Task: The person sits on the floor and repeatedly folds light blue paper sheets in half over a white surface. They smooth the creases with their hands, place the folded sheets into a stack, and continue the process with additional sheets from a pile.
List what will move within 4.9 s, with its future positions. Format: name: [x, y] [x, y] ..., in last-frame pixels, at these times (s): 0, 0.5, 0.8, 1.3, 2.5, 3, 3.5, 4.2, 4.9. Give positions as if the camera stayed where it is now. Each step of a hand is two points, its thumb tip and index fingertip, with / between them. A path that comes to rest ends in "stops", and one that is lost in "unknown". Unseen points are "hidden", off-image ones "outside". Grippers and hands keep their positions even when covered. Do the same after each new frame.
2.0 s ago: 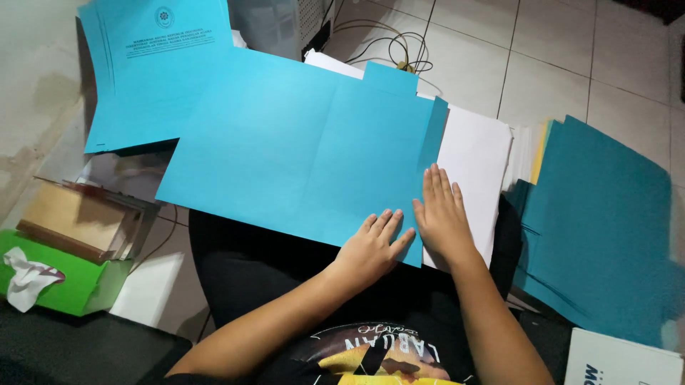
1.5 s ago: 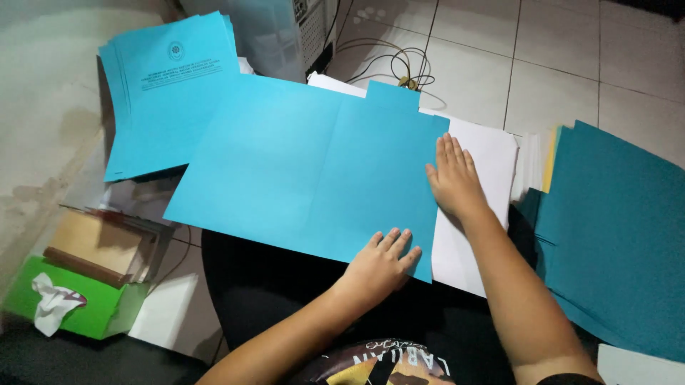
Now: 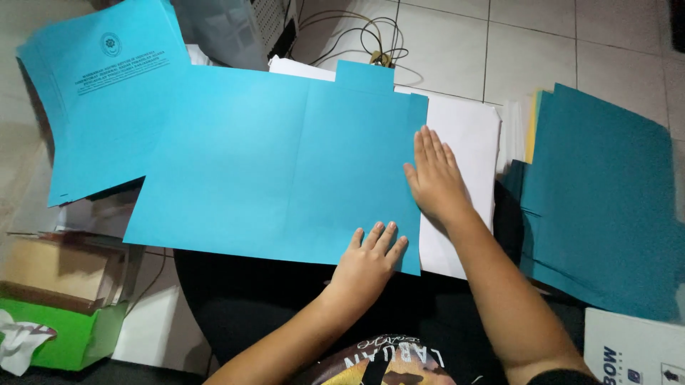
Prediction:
light blue paper folder: [289, 166] [295, 166] [416, 208] [380, 182] stops
left hand: [387, 262]/[405, 239] [384, 255]/[402, 230] [373, 314]/[439, 333] [294, 149]/[291, 141] [352, 156]/[335, 125] [349, 155]/[332, 127] [351, 156]/[332, 126] [323, 147]/[295, 124] [333, 149]/[321, 122]
right hand: [404, 167]/[418, 136] [418, 159]/[425, 132] [527, 185]/[505, 173] [452, 183]/[483, 158] [359, 161]/[370, 128] [423, 155]/[447, 129] [363, 183]/[376, 149] [434, 157]/[454, 133] [363, 149]/[373, 116]

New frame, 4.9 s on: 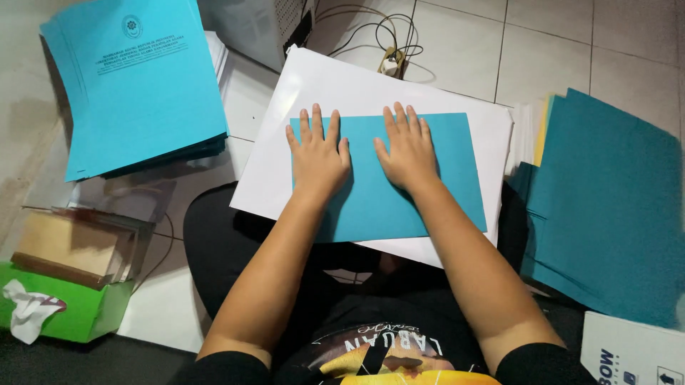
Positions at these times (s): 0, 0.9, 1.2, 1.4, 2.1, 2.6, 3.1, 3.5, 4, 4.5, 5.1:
light blue paper folder: [385, 176] [388, 177] [387, 175] [387, 176] [385, 178] [387, 179] [386, 176] [512, 104] [399, 110] [166, 80] [165, 95]
large white paper board: [369, 103] [369, 103] [369, 103] [369, 103] [369, 103] [369, 103] [369, 103] [369, 103] [369, 103] [369, 103] [385, 163]
left hand: [346, 141]/[335, 113] [337, 139]/[319, 113] [338, 140]/[320, 115] [408, 189]/[413, 161] [344, 140]/[331, 113] [339, 148]/[323, 120] [315, 242]/[332, 217] [337, 248]/[353, 226] [334, 247]/[335, 245] [159, 127]/[164, 136] [255, 175]/[249, 174]
right hand: [375, 142]/[387, 111] [365, 143]/[377, 112] [436, 170]/[464, 147] [438, 186]/[469, 163] [357, 177]/[357, 144] [442, 195]/[461, 168] [468, 215]/[460, 196] [522, 217]/[521, 181] [432, 186]/[435, 174] [347, 203]/[343, 195] [466, 215]/[489, 192]

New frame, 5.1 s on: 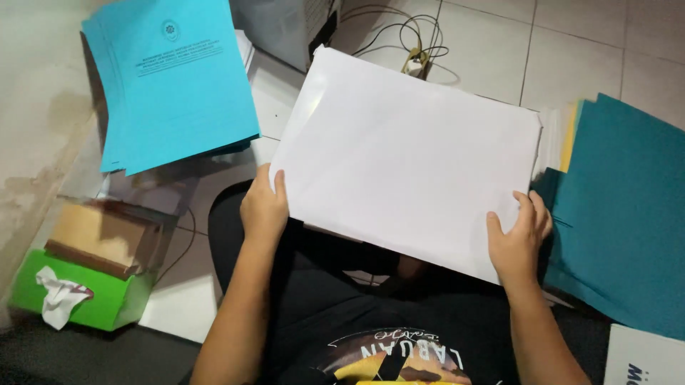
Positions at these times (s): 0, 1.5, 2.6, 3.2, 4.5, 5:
light blue paper folder: [623, 209] [663, 212] [661, 204] [580, 128] [387, 145] [387, 143]
large white paper board: [407, 163] [436, 244] stops
left hand: [280, 171]/[273, 170] [497, 188]/[509, 165] [490, 183]/[502, 163] [486, 178]/[475, 142] [405, 209]/[409, 192] [409, 205]/[410, 205]
right hand: [490, 217]/[515, 195] [548, 204]/[579, 198] [606, 217]/[606, 207] [535, 236]/[513, 229] [444, 207]/[456, 193] [449, 208]/[463, 177]

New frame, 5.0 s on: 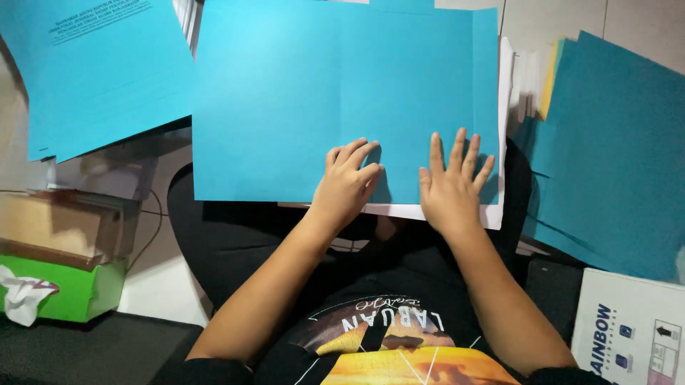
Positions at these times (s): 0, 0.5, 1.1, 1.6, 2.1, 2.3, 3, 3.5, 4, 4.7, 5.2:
light blue paper folder: [345, 105] [344, 108] [346, 106] [347, 104] [341, 112] [339, 110] [276, 121] [268, 119] [264, 127] [276, 116] [418, 163]
left hand: [378, 172]/[379, 172] [375, 171]/[376, 169] [373, 169]/[372, 171] [399, 207]/[402, 155] [388, 208]/[388, 168] [368, 202]/[389, 173] [383, 230]/[397, 178] [385, 217]/[401, 189] [384, 220]/[403, 194] [389, 215]/[408, 187] [382, 280]/[427, 286]
right hand: [421, 171]/[435, 137] [412, 166]/[424, 131] [411, 161]/[425, 125] [444, 166]/[455, 128] [514, 180]/[512, 160] [565, 182]/[545, 157] [404, 170]/[404, 144] [395, 147]/[406, 112] [402, 146]/[408, 110] [402, 129]/[410, 92] [519, 161]/[519, 141]

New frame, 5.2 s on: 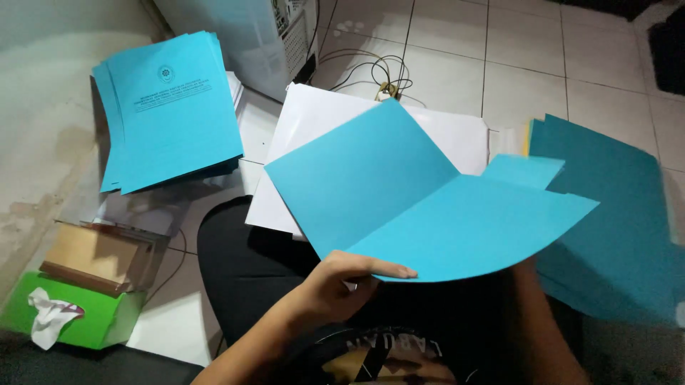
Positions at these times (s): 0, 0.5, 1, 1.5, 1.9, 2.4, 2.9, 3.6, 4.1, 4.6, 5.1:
light blue paper folder: [412, 198] [385, 170] [382, 177] [378, 173] [376, 175] [380, 176] [383, 175] [381, 183] [374, 168] [294, 99] [167, 101]
left hand: [381, 273]/[416, 271] [306, 155]/[293, 129] [367, 172]/[365, 144] [356, 151]/[350, 128] [351, 146]/[332, 125] [388, 181]/[381, 153] [359, 147]/[350, 122] [361, 245]/[352, 205] [319, 223]/[324, 218] [206, 182]/[223, 177] [158, 172]/[135, 164]
right hand: [500, 205]/[498, 190] [456, 173]/[472, 156] [366, 209]/[370, 177] [361, 160]/[363, 133] [427, 154]/[442, 133] [408, 174]/[423, 147] [371, 144]/[372, 118] [435, 208]/[454, 184] [520, 190]/[508, 185] [362, 155]/[365, 129] [232, 133]/[239, 107]

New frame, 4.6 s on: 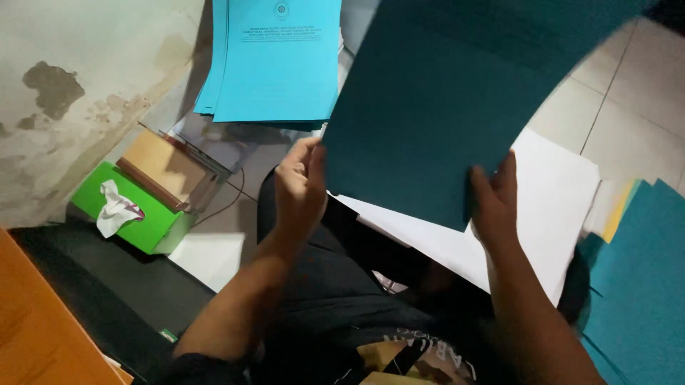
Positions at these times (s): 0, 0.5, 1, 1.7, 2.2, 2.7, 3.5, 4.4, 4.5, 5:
light blue paper folder: [449, 91] [287, 45] [271, 48] [304, 54] [278, 48] [283, 57] stops
light blue paper folder: [644, 283] [644, 283] [644, 283] [644, 283] [644, 283] [644, 283] outside [556, 182] [523, 176] [457, 169]
left hand: [322, 148]/[336, 147] [255, 114]/[236, 99] [234, 113]/[206, 87] [344, 126]/[346, 106] [343, 113]/[334, 111] [463, 217]/[480, 212] [485, 243]/[504, 227] [533, 285]/[549, 274] [513, 269]/[538, 247] [459, 233]/[479, 205]
right hand: [479, 169]/[492, 143] [331, 95]/[346, 71] [295, 121]/[314, 84] [515, 236]/[512, 219] [453, 262]/[463, 234] [458, 276]/[476, 243] [597, 281]/[610, 283] [514, 280]/[511, 253] [504, 261]/[494, 250] [462, 231]/[472, 205]

